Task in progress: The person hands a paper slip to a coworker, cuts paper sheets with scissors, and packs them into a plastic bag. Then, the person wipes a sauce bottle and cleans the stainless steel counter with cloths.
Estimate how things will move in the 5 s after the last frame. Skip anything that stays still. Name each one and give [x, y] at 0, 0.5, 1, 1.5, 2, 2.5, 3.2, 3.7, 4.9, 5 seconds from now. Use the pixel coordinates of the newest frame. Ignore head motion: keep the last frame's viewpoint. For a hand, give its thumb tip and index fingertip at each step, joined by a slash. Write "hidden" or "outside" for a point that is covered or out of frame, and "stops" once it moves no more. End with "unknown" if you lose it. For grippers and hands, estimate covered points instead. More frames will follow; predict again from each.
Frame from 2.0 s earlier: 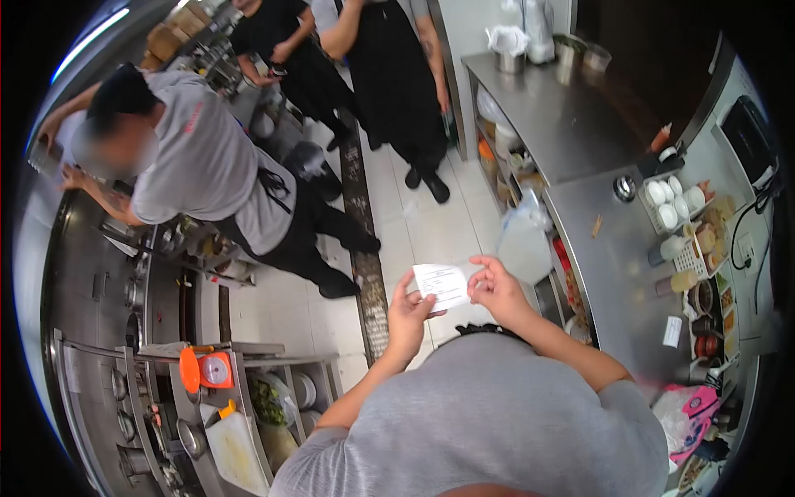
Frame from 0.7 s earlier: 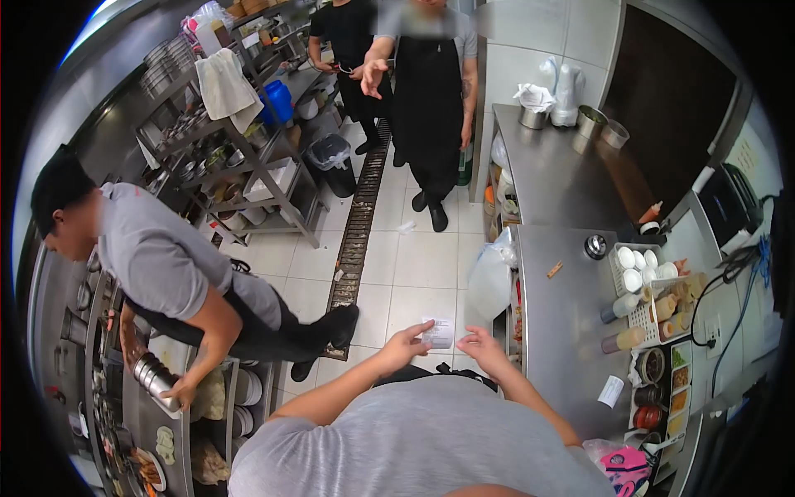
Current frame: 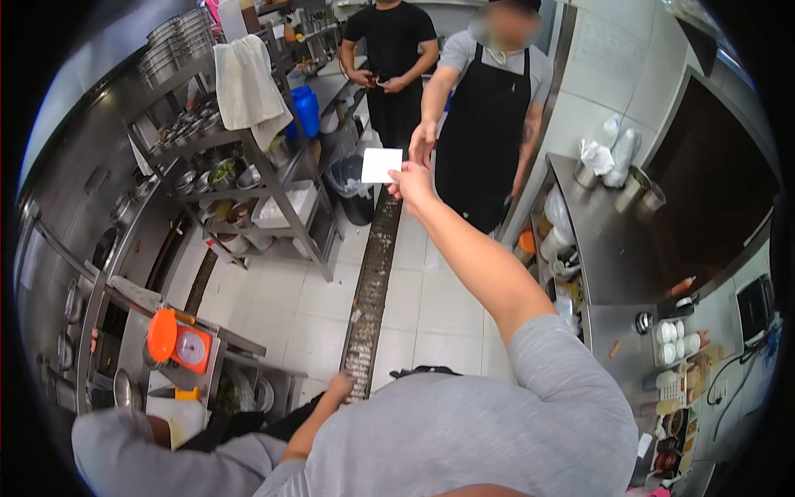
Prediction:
small white paper slip: [381, 165] [389, 91] hidden hidden hidden hidden hidden hidden hidden hidden
left hand: [356, 379]/[350, 374] [349, 378]/[344, 378] [346, 345]/[342, 346] [365, 376]/[362, 375] [605, 427]/[606, 425] outside outside unknown
right hand: [391, 172]/[391, 172] [380, 93]/[377, 98] [470, 345]/[472, 346] [527, 452]/[528, 452] outside outside unknown

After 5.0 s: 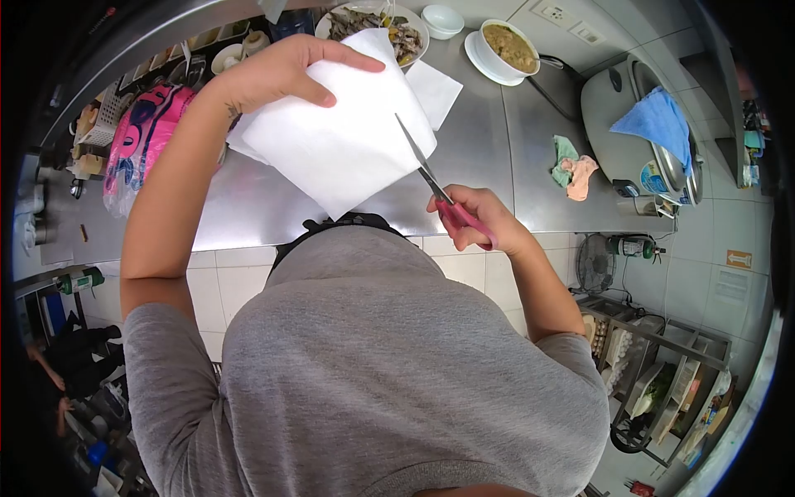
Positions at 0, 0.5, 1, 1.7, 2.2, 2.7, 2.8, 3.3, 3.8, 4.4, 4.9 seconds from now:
pink-handled scissors: [439, 191] [430, 195] [424, 196] [421, 201] [419, 203] [417, 197] [417, 197] [404, 191] [391, 183] [376, 177] [308, 155]
large white paper sheets: [342, 128] [343, 138] [344, 144] [346, 148] [346, 167] [353, 181] [356, 181] [360, 199] [356, 205] [257, 203] [208, 205]
left hand: [324, 106]/[377, 73] [326, 119]/[385, 86] [330, 128]/[396, 94] [342, 137]/[391, 97] [351, 152]/[395, 104] [365, 169]/[397, 104] [367, 171]/[398, 104] [377, 191]/[408, 119] [369, 200]/[401, 122] [258, 177]/[267, 96] [196, 163]/[193, 104]
right hand: [448, 256]/[432, 210] [433, 262]/[419, 211] [421, 254]/[412, 209] [411, 245]/[402, 203] [414, 257]/[398, 205] [423, 275]/[397, 210] [421, 278]/[398, 204] [406, 264]/[396, 197] [396, 258]/[383, 194] [385, 198]/[399, 152] [353, 106]/[341, 88]

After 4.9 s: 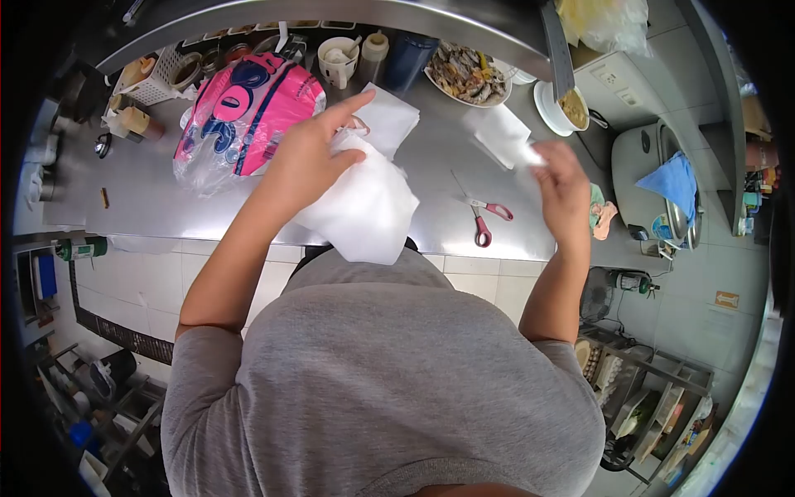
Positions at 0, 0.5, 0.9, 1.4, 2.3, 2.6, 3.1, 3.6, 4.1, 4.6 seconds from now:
pink-handled scissors: [476, 206] [476, 206] [476, 206] [476, 206] [476, 206] [476, 206] [476, 206] [476, 206] [476, 206] [561, 220]
large white paper sheets: [364, 205] [384, 206] [393, 183] [415, 125] [386, 131] [398, 132] [402, 126] [413, 134] [409, 135] [450, 139]
left hand: [357, 158]/[373, 96] [383, 115]/[389, 60] [380, 149]/[393, 99] [323, 147]/[326, 130] [342, 144]/[339, 134] [362, 125]/[349, 126] [414, 143]/[409, 108] [422, 152]/[419, 119] [406, 144]/[409, 114] [470, 158]/[467, 155]
right hand: [533, 164]/[531, 149] [429, 167]/[426, 156] [409, 144]/[413, 129] [447, 125]/[445, 117] [415, 144]/[419, 149] [430, 140]/[440, 142] [436, 120]/[443, 109] [430, 118]/[432, 115] [515, 262]/[502, 258] [531, 228]/[545, 215]

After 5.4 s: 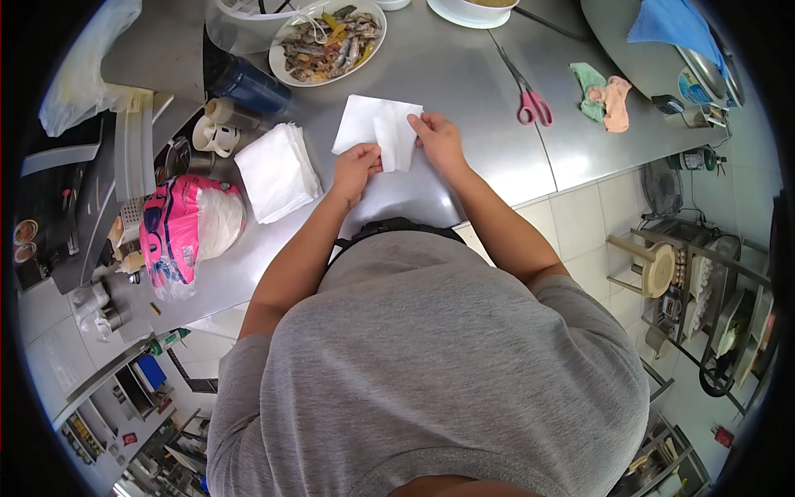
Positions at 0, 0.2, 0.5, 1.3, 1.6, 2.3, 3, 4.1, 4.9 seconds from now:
thin stack of folded white paper: [373, 127] [388, 124] [424, 91] [416, 95] stops
single white paper sheet: hidden hidden [347, 120] [355, 160] [358, 169] [372, 167] [416, 151] [462, 99] [382, 149]
left hand: [376, 146]/[381, 149] [360, 140]/[367, 140] [339, 142]/[347, 140] [356, 150]/[365, 154] [339, 139]/[382, 143] [353, 146]/[365, 150] [333, 125]/[341, 114] [406, 135]/[411, 113] [367, 114]/[370, 100]
right hand: [408, 121]/[416, 120] [418, 115]/[424, 116] [411, 95]/[427, 81] [394, 143]/[391, 143] [386, 164]/[383, 165] [421, 151]/[415, 154] [464, 112]/[461, 108] [554, 74]/[545, 64] [463, 146]/[462, 116]

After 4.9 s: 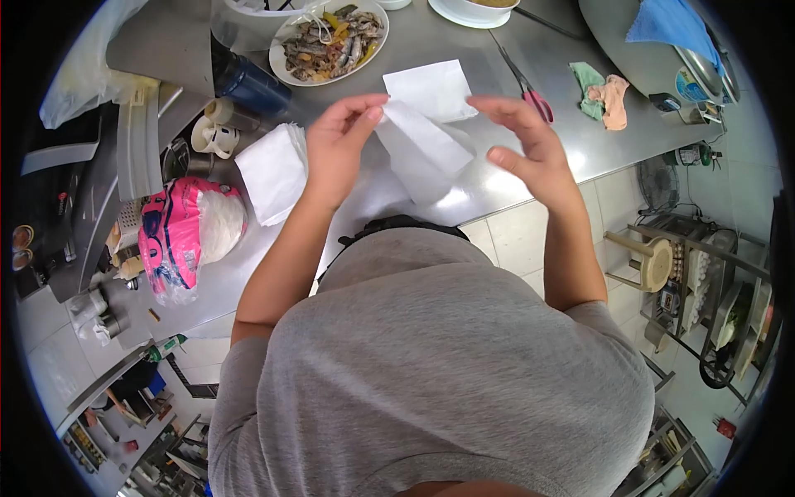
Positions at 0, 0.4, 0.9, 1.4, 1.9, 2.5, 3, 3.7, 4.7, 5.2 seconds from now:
thin stack of folded white paper: [430, 89] [430, 89] [430, 89] [430, 89] [418, 72] [439, 63] [345, 105] [365, 122] [368, 153] [268, 183]
single white paper sheet: [424, 147] [425, 174] [417, 173] [417, 177] [407, 157] [441, 130] stops
single white paper sheet: hidden hidden hidden hidden hidden hidden hidden hidden [449, 114] [405, 138]
left hand: [378, 112]/[380, 99] [400, 152]/[383, 117] [372, 124]/[368, 120] [383, 185]/[379, 154] [380, 178]/[378, 152] [392, 179]/[392, 151] [315, 114]/[371, 105] [331, 111]/[386, 109] [346, 148]/[342, 143] [360, 169]/[307, 106]
right hand: [476, 145]/[475, 116] [421, 169]/[421, 164] [458, 164]/[450, 151] [421, 123]/[418, 110] [414, 85]/[412, 85] [454, 63]/[468, 55] [366, 152]/[371, 118] [391, 121]/[383, 127] [489, 99]/[476, 96] [436, 112]/[419, 117]

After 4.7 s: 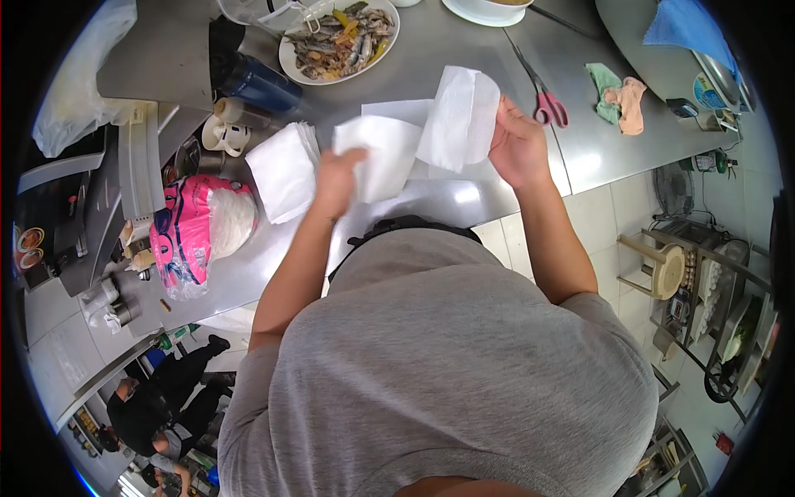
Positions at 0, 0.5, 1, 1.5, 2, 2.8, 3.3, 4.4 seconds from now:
thin stack of folded white paper: [376, 155] [277, 184] stops
single white paper sheet: [458, 118] [403, 151] [380, 129] [361, 128] [383, 137] [417, 114] [426, 133] [404, 146]
left hand: [355, 149]/[351, 143] [366, 174]/[312, 110] [353, 148]/[360, 142] [338, 153]/[352, 146] [371, 157]/[393, 139] [362, 148]/[366, 151] [371, 160]/[363, 144] [309, 205]/[295, 183]
right hand: [499, 103]/[486, 100] [443, 118]/[425, 123] [452, 137]/[435, 106] [405, 184]/[399, 157] [398, 146]/[394, 147] [490, 145]/[482, 147] [487, 138]/[486, 128] [453, 157]/[442, 141]

